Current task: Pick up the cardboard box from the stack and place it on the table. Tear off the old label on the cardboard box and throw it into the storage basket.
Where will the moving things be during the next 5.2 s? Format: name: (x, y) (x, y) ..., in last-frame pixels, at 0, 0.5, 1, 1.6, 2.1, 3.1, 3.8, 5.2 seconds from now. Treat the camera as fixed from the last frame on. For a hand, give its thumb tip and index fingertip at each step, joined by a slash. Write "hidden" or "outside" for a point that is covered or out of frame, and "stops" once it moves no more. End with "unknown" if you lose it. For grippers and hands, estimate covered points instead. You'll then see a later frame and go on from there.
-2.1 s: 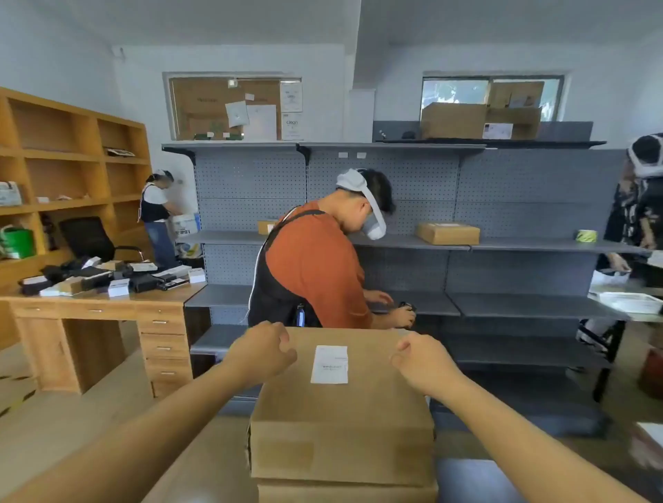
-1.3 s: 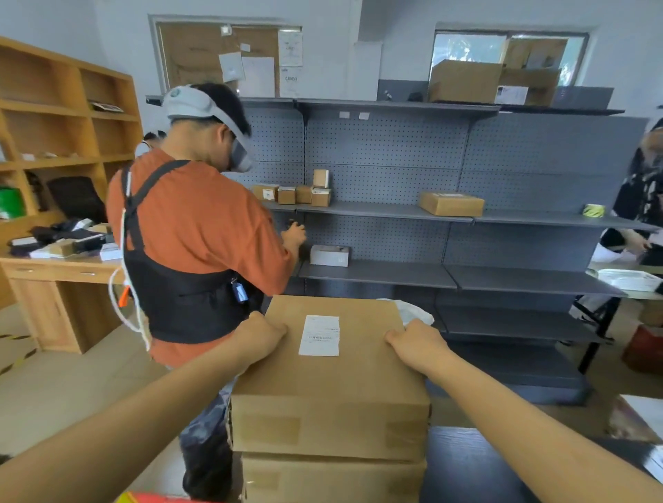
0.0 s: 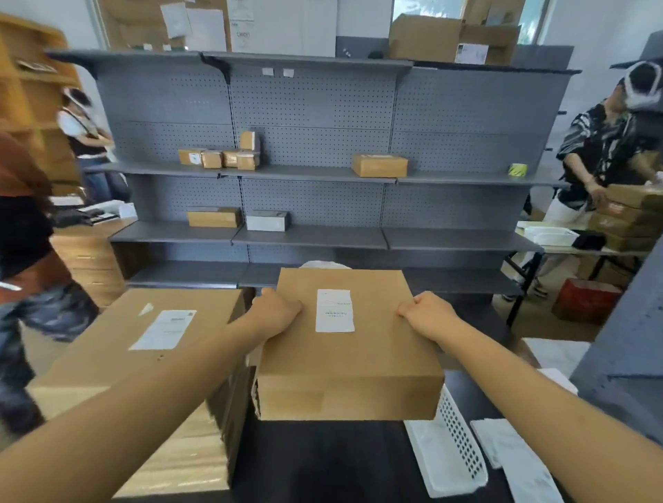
flat brown cardboard box: (347, 337) (344, 393) (343, 442) (342, 456) (345, 448) stops
narrow white label: (335, 311) (333, 374) (334, 428) (333, 447) (333, 441) (331, 435) (334, 430) (345, 432)
left hand: (298, 298)/(273, 294) (308, 359)/(280, 355) (311, 412)/(286, 404) (308, 432)/(285, 419) (328, 497)/(301, 436) outside/(303, 436) outside/(307, 439) (341, 453)/(330, 407)
right hand: (400, 305)/(408, 315) (391, 369)/(393, 369) (386, 417)/(394, 409) (382, 432)/(394, 422) (346, 483)/(342, 463) (341, 446)/(337, 446) (343, 415)/(341, 420) (352, 421)/(348, 415)

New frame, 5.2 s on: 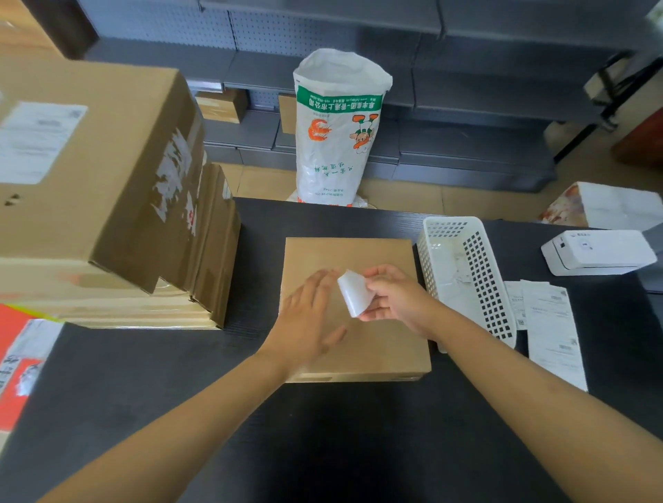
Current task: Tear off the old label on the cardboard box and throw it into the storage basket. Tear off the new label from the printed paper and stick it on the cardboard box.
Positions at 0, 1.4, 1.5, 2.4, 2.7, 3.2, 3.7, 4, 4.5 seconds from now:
narrow white label: (354, 292) (446, 296) (452, 296) (440, 311) stops
long white label backing strip: (556, 344) (556, 344) (556, 344) (556, 344) (556, 344) (556, 344) (562, 373) (567, 376) (571, 377)
left hand: (348, 322)/(337, 268) (469, 304)/(457, 290) (471, 313)/(457, 291) (561, 303)/(550, 299) (579, 338)/(572, 327) (566, 367)/(555, 340) (577, 347)/(569, 317) (586, 334)/(578, 321) (582, 333)/(576, 328)
right hand: (365, 285)/(361, 277) (581, 338)/(567, 345) (584, 338)/(569, 344) (594, 345)/(587, 348) (588, 354)/(589, 360) (580, 372)/(582, 360) (573, 339)/(575, 321) (574, 337)/(574, 317) (578, 323)/(580, 314)

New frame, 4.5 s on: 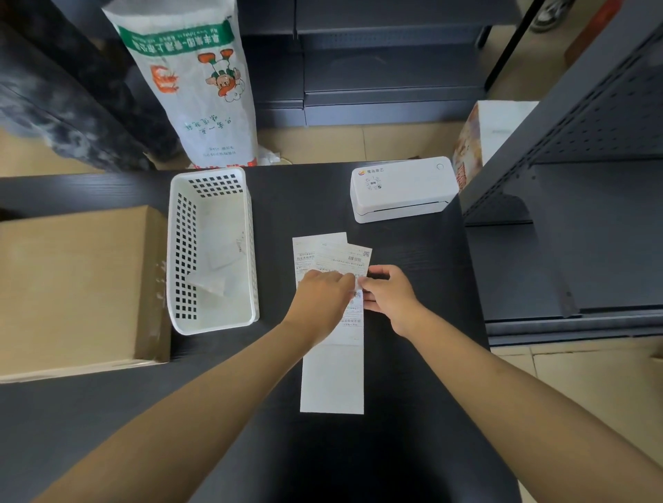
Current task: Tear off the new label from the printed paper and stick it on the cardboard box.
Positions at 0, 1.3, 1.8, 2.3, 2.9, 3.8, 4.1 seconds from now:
long white label backing strip: (335, 340) (331, 344) (333, 346) (333, 346) (332, 354) (328, 359) (327, 360)
left hand: (352, 289)/(350, 284) (340, 293)/(341, 290) (352, 304)/(347, 286) (344, 281)/(343, 281) (347, 293)/(346, 287) stops
right hand: (358, 278)/(366, 266) (357, 278)/(357, 272) (354, 277)/(350, 277) (352, 289)/(348, 285) (355, 290)/(349, 286) (345, 295)/(347, 293) (342, 290)/(345, 293)

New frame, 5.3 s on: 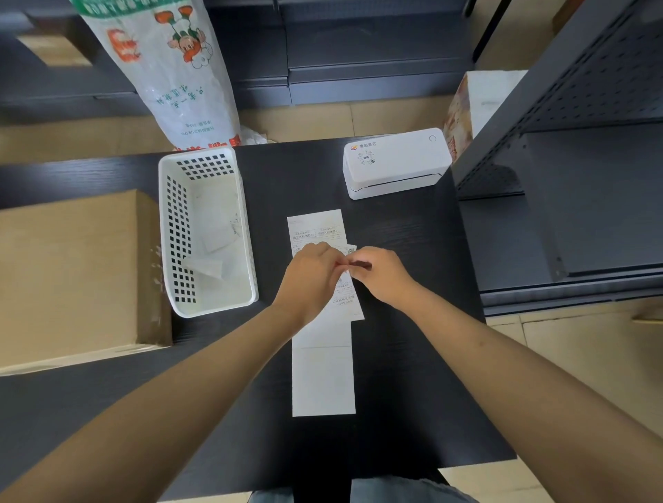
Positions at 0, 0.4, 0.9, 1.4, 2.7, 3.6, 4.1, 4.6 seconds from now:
square white printed label: (339, 292) (337, 288) (336, 287) (332, 287) (345, 286) (375, 216) (311, 202) (82, 263)
long white label backing strip: (323, 334) (321, 333) (321, 332) (321, 346) (357, 325) (362, 322) (335, 303) (335, 303)
left hand: (345, 260)/(344, 258) (338, 260)/(336, 256) (341, 267)/(337, 252) (336, 265)/(330, 265) (340, 273)/(346, 260) (336, 288)/(347, 270) (249, 245)/(243, 216) outside
right hand: (344, 265)/(338, 264) (342, 261)/(331, 257) (350, 263)/(343, 258) (334, 272)/(335, 266) (360, 306)/(365, 306) (409, 193)/(418, 191) (346, 176)/(348, 179) (99, 222)/(89, 223)

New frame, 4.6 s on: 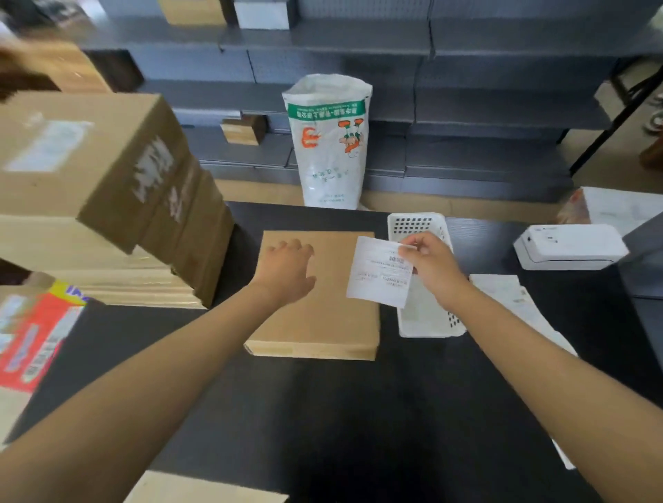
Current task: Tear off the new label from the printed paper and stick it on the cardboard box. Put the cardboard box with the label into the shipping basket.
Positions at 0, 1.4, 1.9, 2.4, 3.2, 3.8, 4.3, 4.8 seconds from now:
flat brown cardboard box: (316, 292) (316, 292) (316, 292) (314, 289) (308, 231) (479, 255) outside hidden
square white printed label: (380, 272) (307, 278) (310, 277) (313, 279) (308, 218) (495, 238) outside hidden
left hand: (316, 273)/(312, 247) (303, 283)/(301, 254) (300, 282)/(294, 251) (265, 274)/(254, 275) (251, 219)/(256, 229) (419, 200)/(411, 210) outside unknown
right hand: (401, 246)/(402, 245) (312, 278)/(322, 251) (317, 277)/(332, 247) (350, 278)/(379, 263) (361, 221)/(372, 233) (576, 289)/(563, 300) unknown

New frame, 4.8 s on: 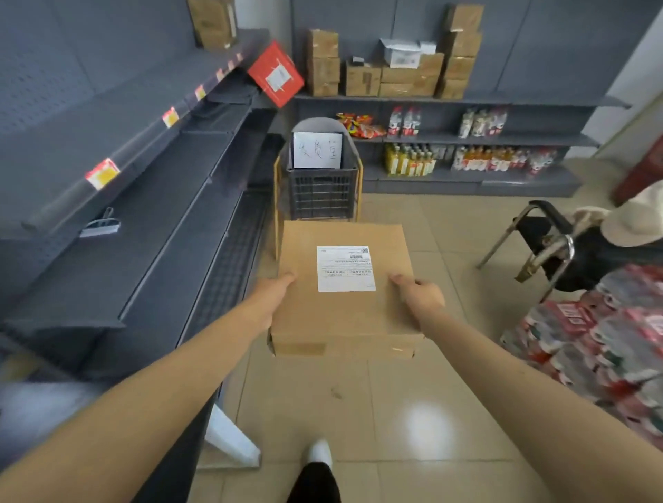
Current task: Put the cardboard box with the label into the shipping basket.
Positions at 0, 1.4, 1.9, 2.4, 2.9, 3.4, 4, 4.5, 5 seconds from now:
flat brown cardboard box: (344, 284) (326, 149) (322, 153) (321, 171) (321, 185) stops
square white printed label: (345, 269) (326, 129) (322, 132) (319, 150) (318, 165) (317, 171) (315, 164) stops
left hand: (298, 270)/(300, 280) (306, 127)/(302, 137) (304, 131)/(303, 140) (302, 148)/(296, 157) (303, 163)/(299, 168) (303, 170)/(295, 174) (308, 165)/(303, 167) (310, 122)/(309, 122) (303, 81)/(299, 83)
right hand: (393, 271)/(397, 287) (346, 124)/(353, 137) (338, 129)/(343, 139) (334, 147)/(341, 157) (333, 165)/(339, 172) (327, 171)/(338, 175) (331, 165)/(336, 166) (333, 122)/(333, 125) (319, 82)/(318, 83)

